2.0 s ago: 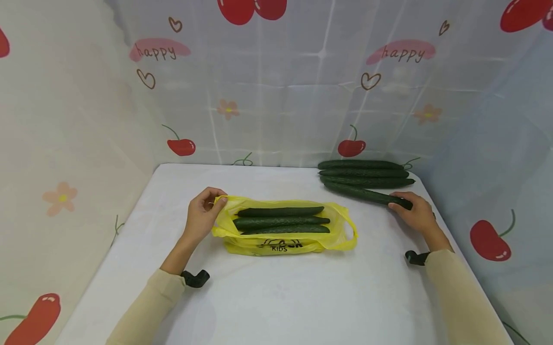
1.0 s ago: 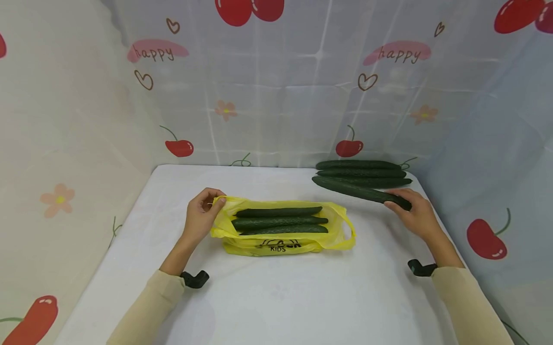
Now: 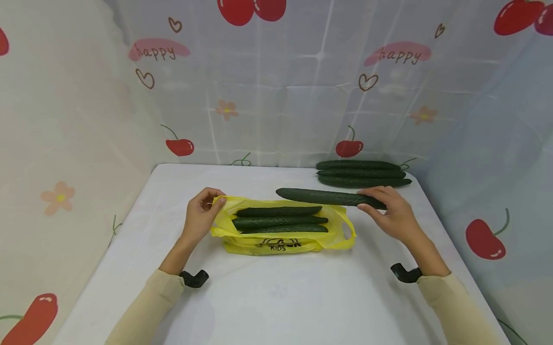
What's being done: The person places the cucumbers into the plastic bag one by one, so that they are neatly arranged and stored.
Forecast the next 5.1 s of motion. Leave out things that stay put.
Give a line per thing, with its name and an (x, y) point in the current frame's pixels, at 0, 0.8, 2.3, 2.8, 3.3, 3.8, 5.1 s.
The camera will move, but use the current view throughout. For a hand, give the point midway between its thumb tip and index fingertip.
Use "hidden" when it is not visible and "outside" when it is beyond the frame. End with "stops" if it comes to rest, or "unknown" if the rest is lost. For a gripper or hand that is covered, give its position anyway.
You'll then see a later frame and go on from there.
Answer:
dark green cucumber: (331, 198) (300, 206) (278, 213) stops
right hand: (361, 201) (331, 207) (296, 214) (299, 211) (307, 209) (314, 209) (342, 195)

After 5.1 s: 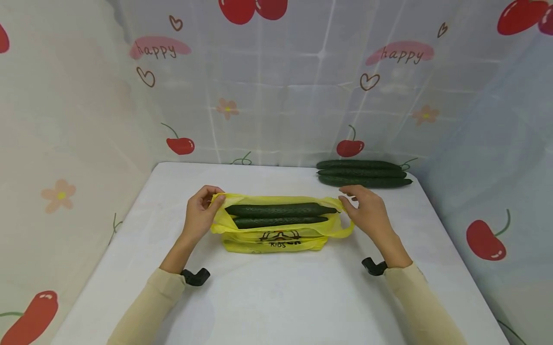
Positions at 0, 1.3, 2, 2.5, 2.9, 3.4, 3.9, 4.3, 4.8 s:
dark green cucumber: (365, 182) (365, 182) (367, 189) (369, 190) (372, 192) (372, 193) (371, 194) (363, 193) (339, 201)
right hand: (343, 195) (377, 186) (374, 187) (374, 189) (375, 191) (374, 193) (373, 194) (366, 195) (346, 202)

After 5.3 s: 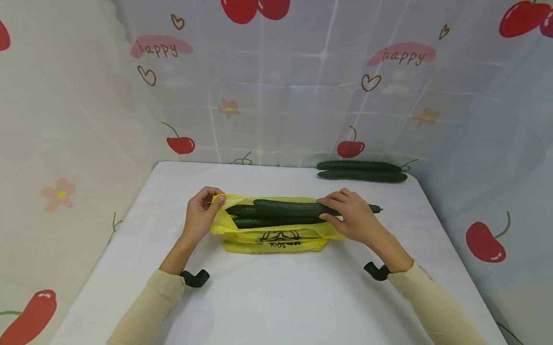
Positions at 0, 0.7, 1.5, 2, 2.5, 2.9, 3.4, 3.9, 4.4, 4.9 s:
dark green cucumber: (316, 209) (288, 219) (281, 217) (277, 209) stops
right hand: (321, 211) (288, 219) (280, 218) (282, 211) (285, 212) (286, 208) (286, 213) (308, 210) (352, 186) (365, 184)

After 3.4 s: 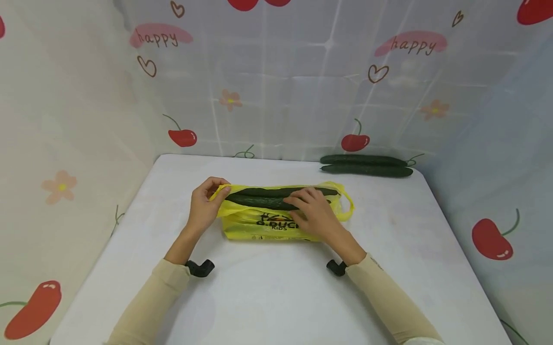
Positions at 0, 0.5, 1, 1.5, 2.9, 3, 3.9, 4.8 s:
dark green cucumber: (366, 170) (366, 170) (366, 170) (366, 170) (366, 180) (366, 180) (362, 172) (295, 195)
right hand: (289, 208) (310, 206) (356, 181) (370, 180) (382, 181) (383, 181) (382, 174) (326, 186)

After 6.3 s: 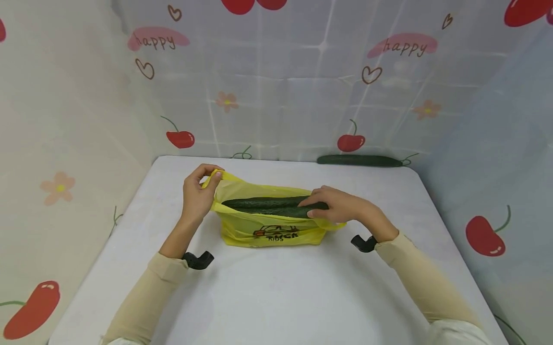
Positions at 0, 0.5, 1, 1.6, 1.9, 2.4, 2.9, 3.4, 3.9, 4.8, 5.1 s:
right hand: (306, 212) (297, 213) (302, 211) (316, 206) (320, 207) (322, 216) (326, 219) (328, 210) (336, 189) (366, 167) (365, 163)

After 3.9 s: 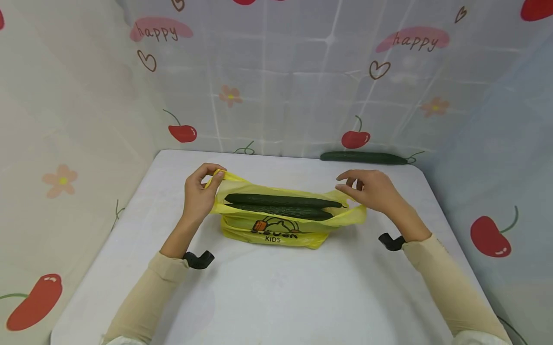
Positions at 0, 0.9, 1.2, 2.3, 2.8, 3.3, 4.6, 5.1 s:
dark green cucumber: (364, 157) (364, 157) (364, 157) (365, 164) (367, 167) (370, 169) (357, 177) (337, 192)
right hand: (341, 187) (371, 164) (370, 160) (371, 166) (371, 168) (371, 169) (360, 181) (342, 195)

